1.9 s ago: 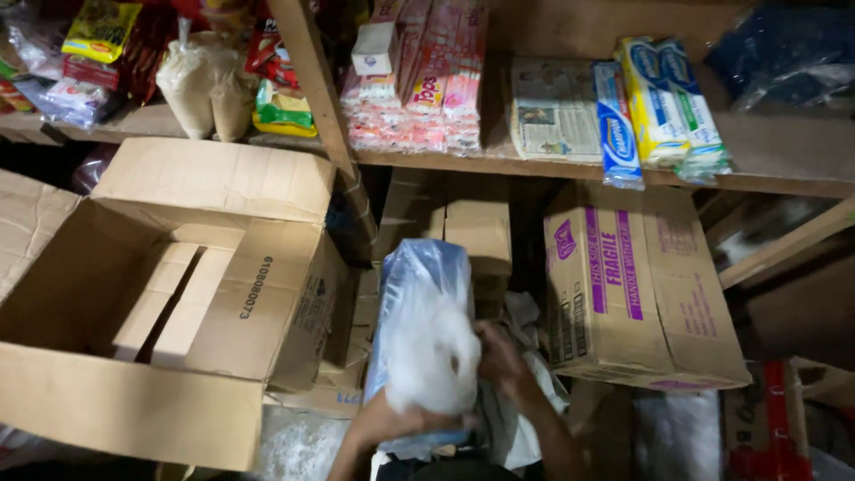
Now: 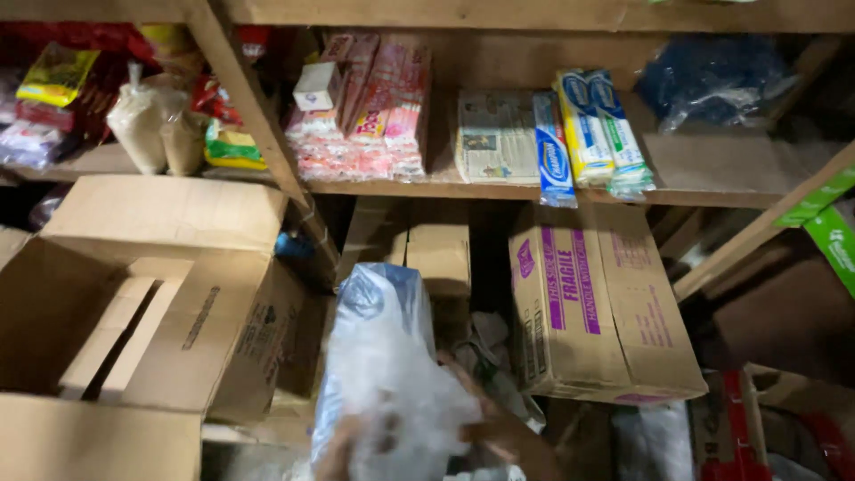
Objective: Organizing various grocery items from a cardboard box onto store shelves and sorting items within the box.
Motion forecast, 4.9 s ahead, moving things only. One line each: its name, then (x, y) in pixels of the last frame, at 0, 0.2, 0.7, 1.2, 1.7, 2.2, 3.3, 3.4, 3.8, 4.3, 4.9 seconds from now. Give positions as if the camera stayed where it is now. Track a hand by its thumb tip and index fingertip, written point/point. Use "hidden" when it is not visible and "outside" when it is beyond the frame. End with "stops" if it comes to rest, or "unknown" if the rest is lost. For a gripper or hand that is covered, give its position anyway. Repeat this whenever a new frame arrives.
translucent white plastic bag: (394, 387) (407, 387) (400, 388) (421, 387) (424, 379) (415, 325) (408, 363) (407, 359) (392, 361) stops
left hand: (417, 448)/(418, 417) (366, 405)/(378, 393) (264, 448)/(257, 423) (397, 423)/(354, 365) (325, 309)/(341, 304) (337, 225)/(336, 215) (376, 270)/(387, 240) (385, 286)/(399, 251) (408, 286)/(416, 268) (409, 281)/(410, 274) (373, 329)/(397, 278)
right hand: (458, 437)/(443, 363) (484, 388)/(475, 372) (526, 364)/(530, 346) (533, 358)/(523, 338) (522, 355)/(530, 337) (410, 319)/(439, 261) (420, 399)/(430, 351) (423, 401)/(408, 354) (403, 434)/(388, 392) (425, 462)/(434, 423) (405, 322)/(417, 290)

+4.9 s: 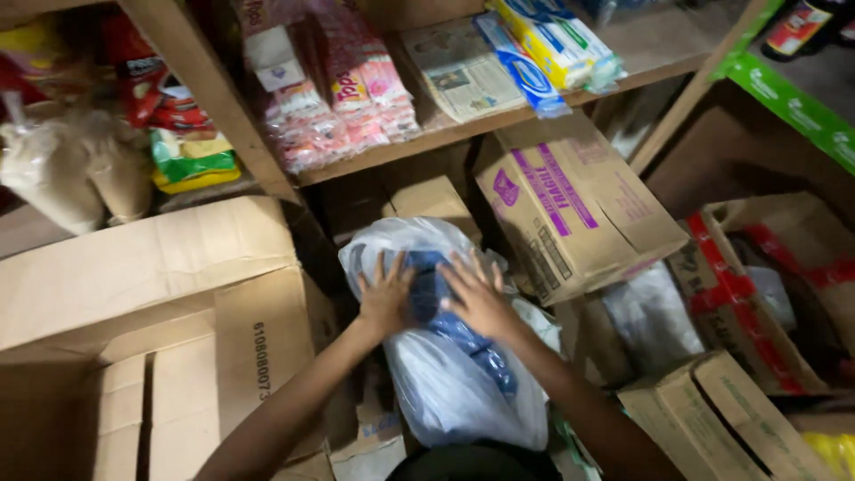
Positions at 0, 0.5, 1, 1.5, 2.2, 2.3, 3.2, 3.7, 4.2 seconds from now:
translucent white plastic bag: (448, 345) (444, 357) (448, 373) (448, 361) (450, 346) (449, 347) (430, 335) stops
wrapped pack of blue soap blocks: hidden hidden (473, 389) (473, 389) (473, 389) (473, 389) (467, 411) (448, 417) (505, 354)
left hand: (413, 322)/(416, 263) (381, 301)/(377, 269) (394, 373)/(397, 359) (436, 470)/(444, 431) (456, 480)/(445, 442) outside/(446, 444) (434, 401)/(410, 380) (403, 414)/(392, 393) (478, 373)/(476, 357)
right hand: (445, 302)/(443, 267) (455, 265)/(453, 256) (509, 356)/(493, 322) (522, 443)/(512, 417) (530, 428)/(514, 413) (535, 429)/(517, 412) (509, 399)/(513, 398) (484, 403)/(481, 404) (596, 293)/(573, 287)

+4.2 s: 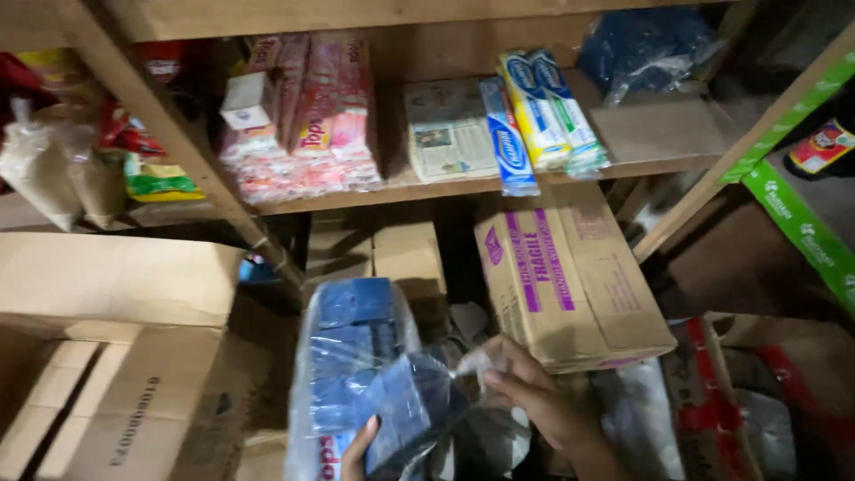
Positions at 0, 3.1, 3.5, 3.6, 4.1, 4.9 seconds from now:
wrapped pack of blue soap blocks: (407, 408) (685, 95) (700, 94) (708, 97) stops
wrapped pack of blue soap blocks: (345, 398) (345, 398) (345, 398) (345, 398) (345, 398) (375, 373)
right hand: (490, 373)/(480, 359) (679, 109)/(696, 92) (681, 118)/(718, 85) (680, 128)/(721, 97) (541, 288)/(540, 282) (421, 375)/(417, 352)

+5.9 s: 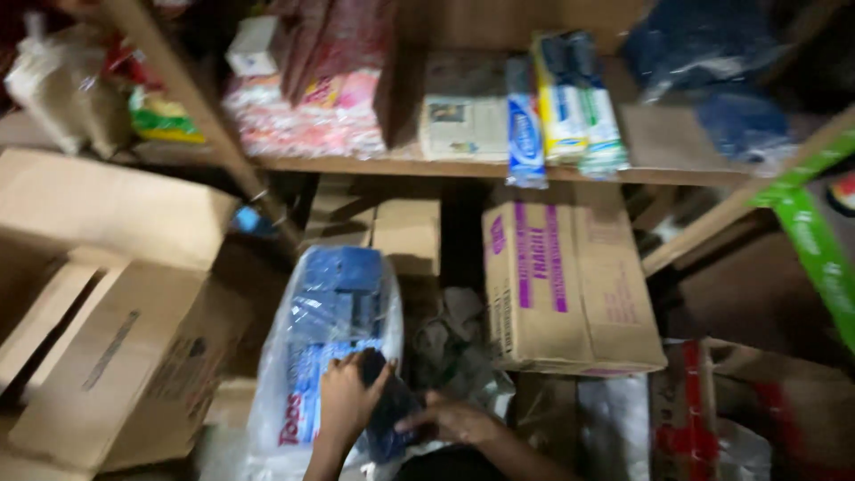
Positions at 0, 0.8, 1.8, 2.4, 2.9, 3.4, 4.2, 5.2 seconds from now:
wrapped pack of blue soap blocks: (381, 405) (695, 161) (690, 120) (699, 110) stops
wrapped pack of blue soap blocks: (337, 315) (337, 315) (337, 315) (337, 315) (356, 307) (348, 306) (387, 335) (737, 143)
left hand: (392, 363)/(370, 349) (415, 342)/(410, 318) (401, 361)/(392, 341) (399, 358)/(389, 340) (329, 320)/(305, 312) (327, 313)/(307, 305) (358, 337)/(347, 321) (460, 323)/(460, 303)
right hand: (406, 425)/(402, 413) (694, 199)/(691, 183) (694, 133)/(717, 132) (660, 148)/(705, 118) (506, 267)/(513, 255) (387, 323)/(387, 298) (448, 332)/(444, 317) (760, 189)/(736, 169)

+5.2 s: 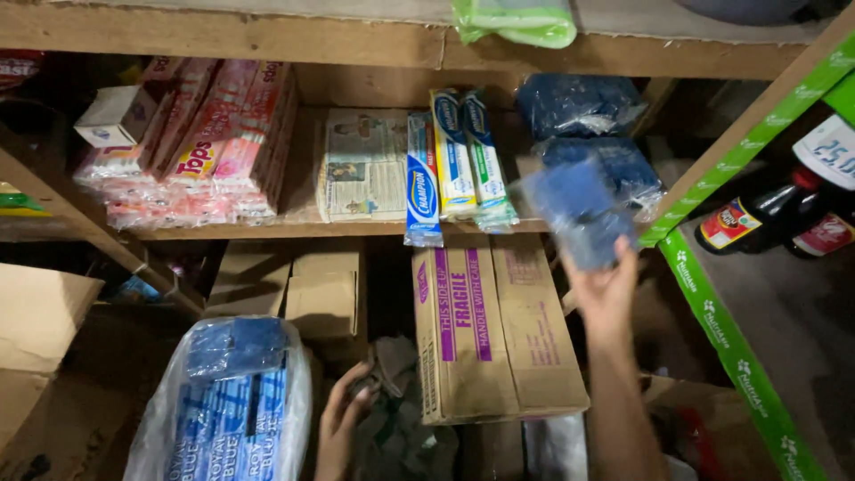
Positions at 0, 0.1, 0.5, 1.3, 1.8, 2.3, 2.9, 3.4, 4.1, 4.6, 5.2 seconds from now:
wrapped pack of blue soap blocks: (581, 211) (614, 180) (630, 145) (642, 164) hidden hidden hidden (648, 150) stops
wrapped pack of blue soap blocks: (236, 346) (236, 346) (236, 346) (236, 346) (236, 346) (261, 341) (267, 388) (342, 426) (599, 167) (594, 143) (596, 152)
left hand: (362, 395)/(364, 372) (345, 405)/(346, 383) (307, 414)/(302, 398) (294, 442)/(291, 424) (240, 400)/(216, 385) (265, 366)/(262, 307) (266, 425)/(258, 361) (326, 468)/(326, 391) (294, 470)/(265, 434) outside/(270, 458) (301, 479)/(287, 453)
right hand: (622, 242)/(604, 222) (651, 206)/(631, 194) (659, 145)/(650, 140) (679, 173)/(663, 156) (445, 358)/(439, 350) (327, 407)/(315, 403) (341, 397)/(345, 379) (370, 417)/(373, 391) (637, 183)/(628, 166) (594, 132)/(633, 139) (570, 173)/(648, 161)

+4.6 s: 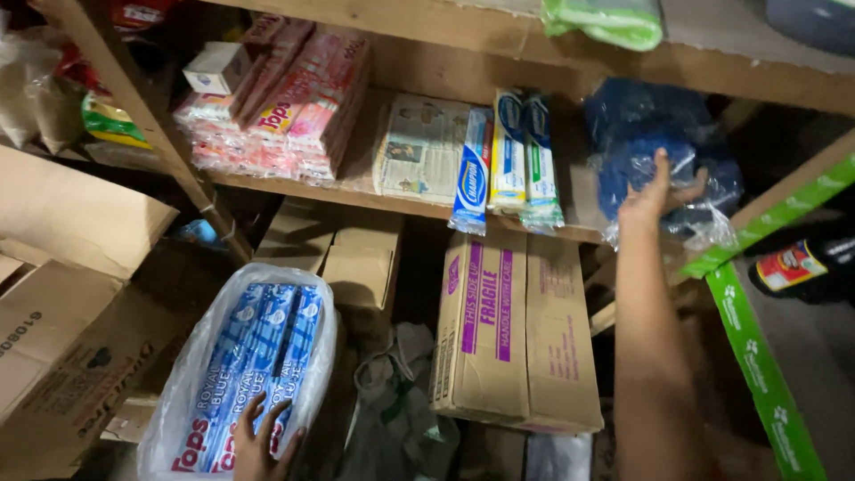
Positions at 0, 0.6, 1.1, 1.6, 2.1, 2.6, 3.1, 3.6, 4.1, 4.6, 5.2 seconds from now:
long blue Tops detergent bar: (220, 374) (220, 374) (220, 374) (220, 374) (220, 374) (220, 374) (220, 374) (233, 366) (234, 360) (178, 359) (272, 269)
left hand: (302, 432)/(287, 402) (309, 429)/(301, 402) (309, 428)/(302, 402) (279, 414)/(264, 389) (264, 412)/(235, 382) (256, 405)/(223, 374) (279, 372)/(244, 349) (301, 306)/(269, 291) (309, 292)/(287, 284) (279, 294)/(273, 286) (249, 282)/(237, 248)
right hand: (660, 155)/(701, 169) (627, 192)/(712, 192) (601, 206)/(635, 174) (526, 290)/(547, 270) (312, 392)/(305, 382) (293, 412)/(298, 372) (284, 413)/(293, 377) (279, 412)/(295, 373) (284, 408)/(300, 374) (294, 410)/(308, 378) (358, 350)/(352, 355)

